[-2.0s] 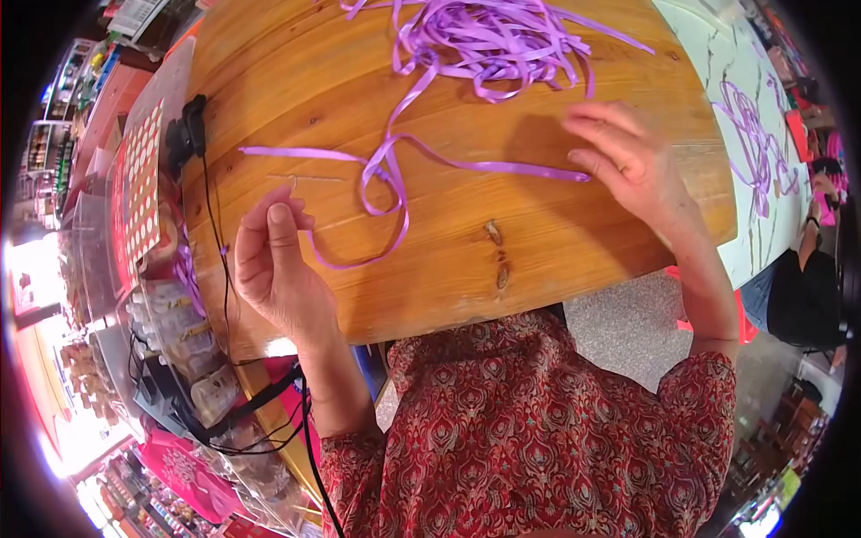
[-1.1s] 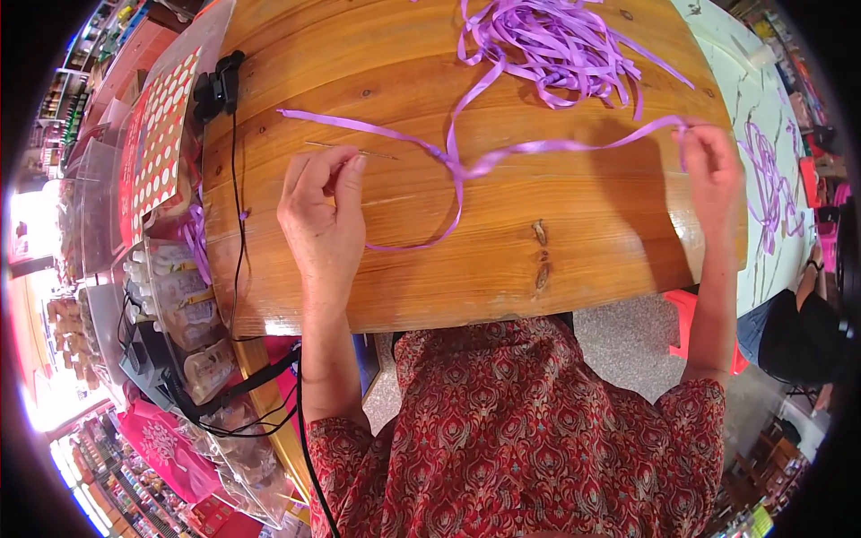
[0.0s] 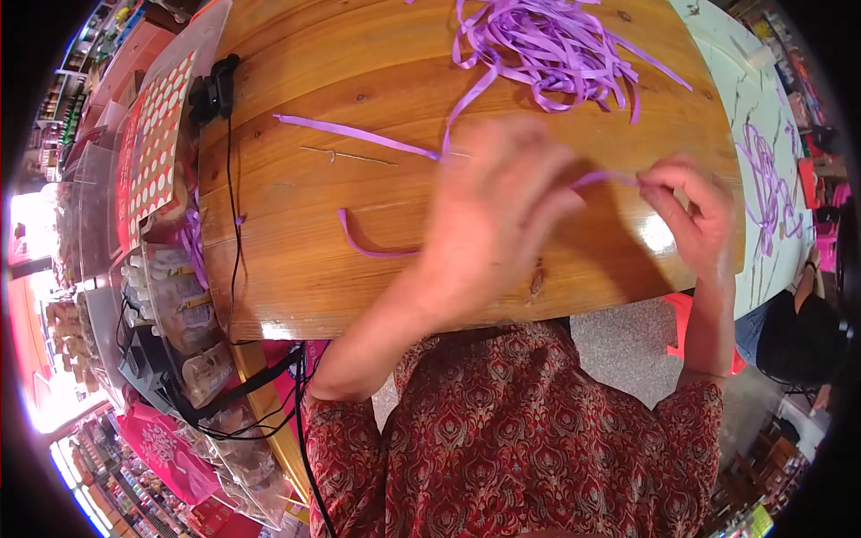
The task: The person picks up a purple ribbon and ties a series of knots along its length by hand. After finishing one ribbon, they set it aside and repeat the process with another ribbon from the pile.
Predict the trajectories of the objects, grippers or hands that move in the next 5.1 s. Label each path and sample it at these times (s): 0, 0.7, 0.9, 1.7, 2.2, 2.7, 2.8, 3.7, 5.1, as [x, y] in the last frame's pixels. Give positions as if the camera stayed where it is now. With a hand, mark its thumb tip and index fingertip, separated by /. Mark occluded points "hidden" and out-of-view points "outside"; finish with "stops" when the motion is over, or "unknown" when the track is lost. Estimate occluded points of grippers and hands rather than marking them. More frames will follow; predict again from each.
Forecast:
purple satin ribbon: [587, 179] [472, 181] [463, 218] [560, 171] [579, 159] [579, 113] [566, 145] [493, 210] [501, 177]
left hand: [555, 182]/[560, 158] [448, 190]/[455, 174] [462, 223]/[472, 209] [301, 213]/[302, 203] [196, 209]/[200, 204] [187, 166]/[196, 155] [207, 157]/[218, 143] [467, 177]/[456, 138] [491, 198]/[486, 169]
right hand: [647, 197]/[647, 183] [515, 204]/[505, 162] [509, 236]/[501, 198] [711, 186]/[716, 174] [761, 196]/[758, 185] [776, 179]/[773, 157] [776, 168]/[774, 146] [524, 183]/[518, 147] [528, 199]/[529, 172]

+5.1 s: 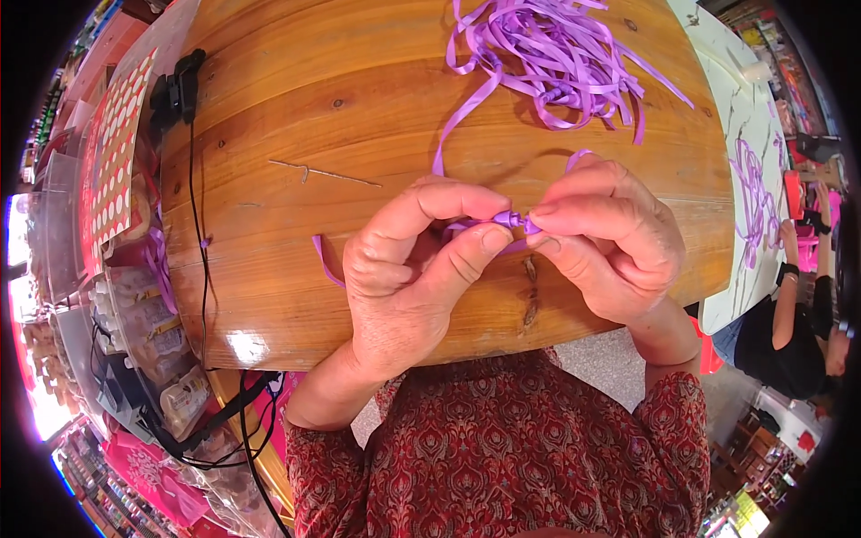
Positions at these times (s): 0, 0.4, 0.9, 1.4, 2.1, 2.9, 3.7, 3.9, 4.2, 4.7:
purple satin ribbon: [514, 221] [513, 226] [520, 227] [518, 220] [532, 256] [537, 268] [611, 227] [729, 224] [725, 204] hidden
left hand: [495, 237]/[492, 205] [492, 243]/[492, 218] [501, 235]/[506, 205] [504, 235]/[498, 212] [516, 275]/[510, 249] [523, 282]/[521, 257] [447, 202]/[454, 183] [457, 195]/[466, 182] [457, 195]/[467, 184] [482, 215]/[488, 203]
right hand: [536, 239]/[545, 215] [530, 238]/[532, 216] [536, 244]/[537, 216] [537, 231]/[530, 206] [533, 266]/[539, 242] [551, 300]/[547, 235] [689, 233]/[687, 218] [793, 217]/[800, 207] [740, 164]/[748, 146] [561, 11]/[561, 6]

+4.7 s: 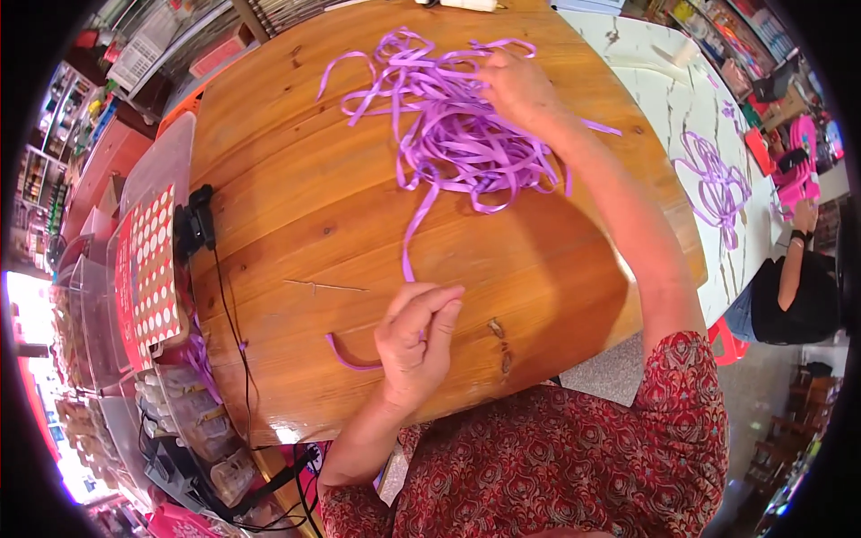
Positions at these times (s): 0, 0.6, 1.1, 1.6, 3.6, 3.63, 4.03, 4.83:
purple satin ribbon: [474, 78] [484, 79] [480, 252] [440, 301] [474, 295] [473, 290] [470, 286] [465, 313]
left hand: [452, 301]/[454, 290] [439, 300]/[429, 274] [457, 284]/[462, 251] [367, 338]/[365, 324] [471, 305]/[469, 291] [470, 305]/[469, 292] [470, 302]/[467, 290] [466, 314]/[466, 309]
right hand: [487, 84]/[486, 78] [524, 62]/[505, 69] [522, 221]/[499, 219] [549, 250]/[538, 249] [491, 319]/[473, 307] [491, 314]/[472, 300] [491, 298]/[477, 288] [494, 313]/[472, 299]

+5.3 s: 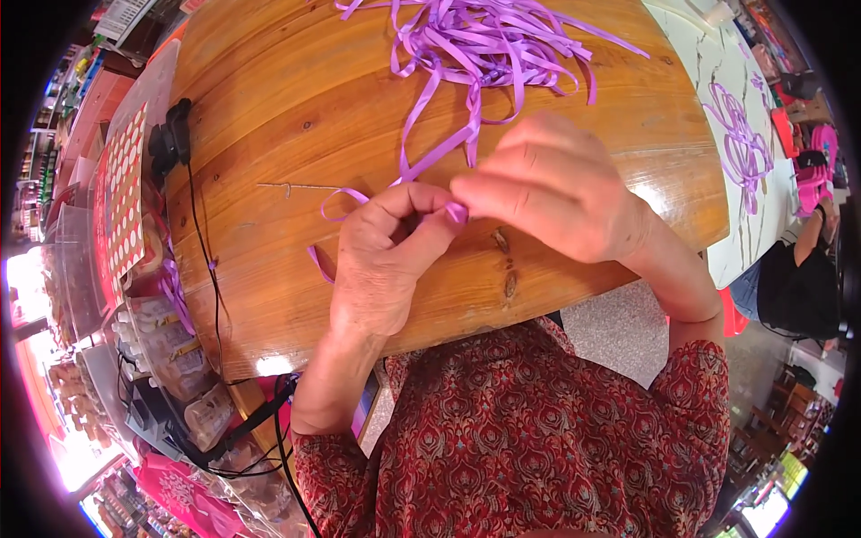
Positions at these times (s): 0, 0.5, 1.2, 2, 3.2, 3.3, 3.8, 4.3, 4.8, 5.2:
purple satin ribbon: [455, 211] [453, 203] [460, 202] [459, 189] [469, 186] [434, 205] [471, 205] [437, 222] [464, 237] [369, 65]
left hand: [456, 215]/[457, 206] [452, 207]/[448, 200] [461, 212]/[458, 206] [449, 204]/[446, 188] [460, 204]/[456, 186] [465, 203]/[464, 187] [461, 212]/[461, 205] [467, 214]/[466, 209] [481, 246]/[478, 229] [347, 210]/[398, 174]
right hand: [497, 216]/[474, 186] [478, 210]/[473, 189] [483, 196]/[486, 191] [485, 180]/[474, 163] [500, 190]/[483, 138] [493, 217]/[468, 169] [539, 207]/[529, 163] [512, 223]/[503, 193] [546, 205]/[548, 187] [569, 128]/[499, 38]

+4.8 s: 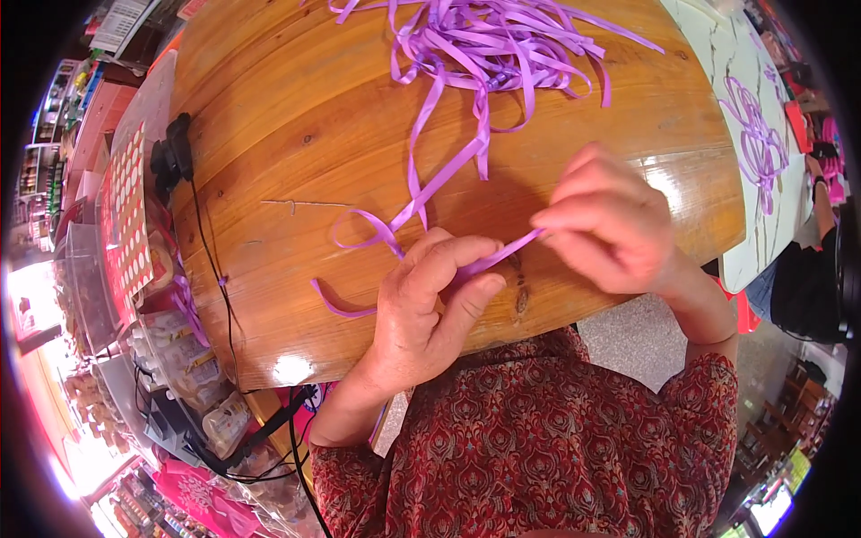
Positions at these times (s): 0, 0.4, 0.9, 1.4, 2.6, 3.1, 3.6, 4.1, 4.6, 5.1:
purple satin ribbon: [471, 268] [359, 113] [402, 196] [397, 198] [399, 172] [436, 178] [452, 181] [419, 188] [426, 189] [417, 190]
left hand: [489, 274]/[486, 257] [348, 272]/[398, 233] [168, 245]/[181, 206] [515, 219]/[518, 189] [498, 212]/[497, 206] [496, 234]/[497, 222] [482, 226]/[478, 203] [514, 221]/[516, 200] [516, 224]/[516, 216] [497, 237]/[499, 228]
right hand: [555, 236]/[558, 221] [581, 186]/[507, 65] [619, 167]/[604, 145] [538, 226]/[534, 198] [565, 217]/[563, 167] [554, 240]/[546, 225] [536, 248]/[511, 220] [541, 217]/[525, 194] [538, 232]/[518, 189] [539, 251]/[510, 230]

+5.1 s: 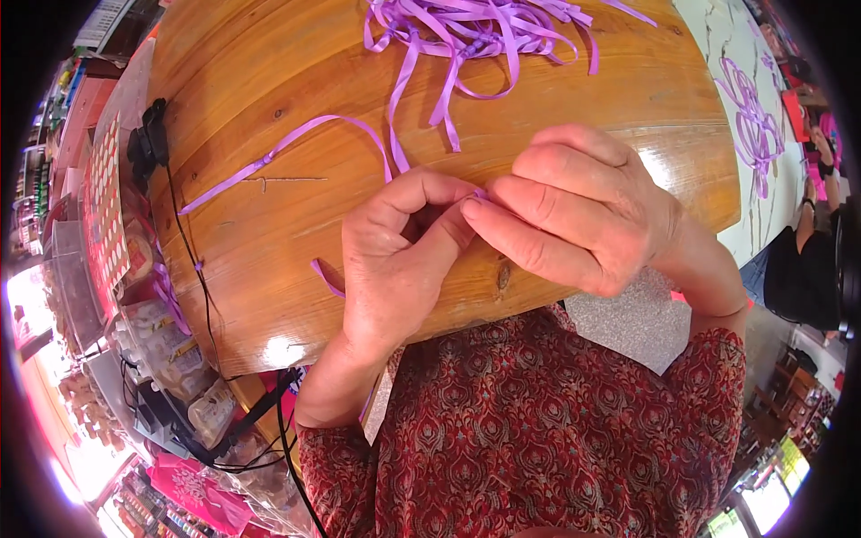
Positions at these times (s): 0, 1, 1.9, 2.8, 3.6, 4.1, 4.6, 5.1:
purple satin ribbon: [385, 159] [381, 162] [383, 152] [398, 165] [403, 173] [402, 175] [436, 199] [271, 156]
left hand: [472, 207]/[475, 197] [470, 210]/[460, 207] [447, 212]/[439, 201] [482, 227]/[471, 197] [468, 207]/[469, 192] [484, 226]/[486, 218] [390, 203]/[374, 162] [263, 166]/[255, 159]
right hand: [519, 221]/[485, 197] [494, 199]/[488, 191] [475, 209]/[466, 186] [503, 194]/[501, 186] [496, 229]/[465, 176] [535, 222]/[529, 199] [575, 138]/[569, 117] [308, 158]/[280, 137]

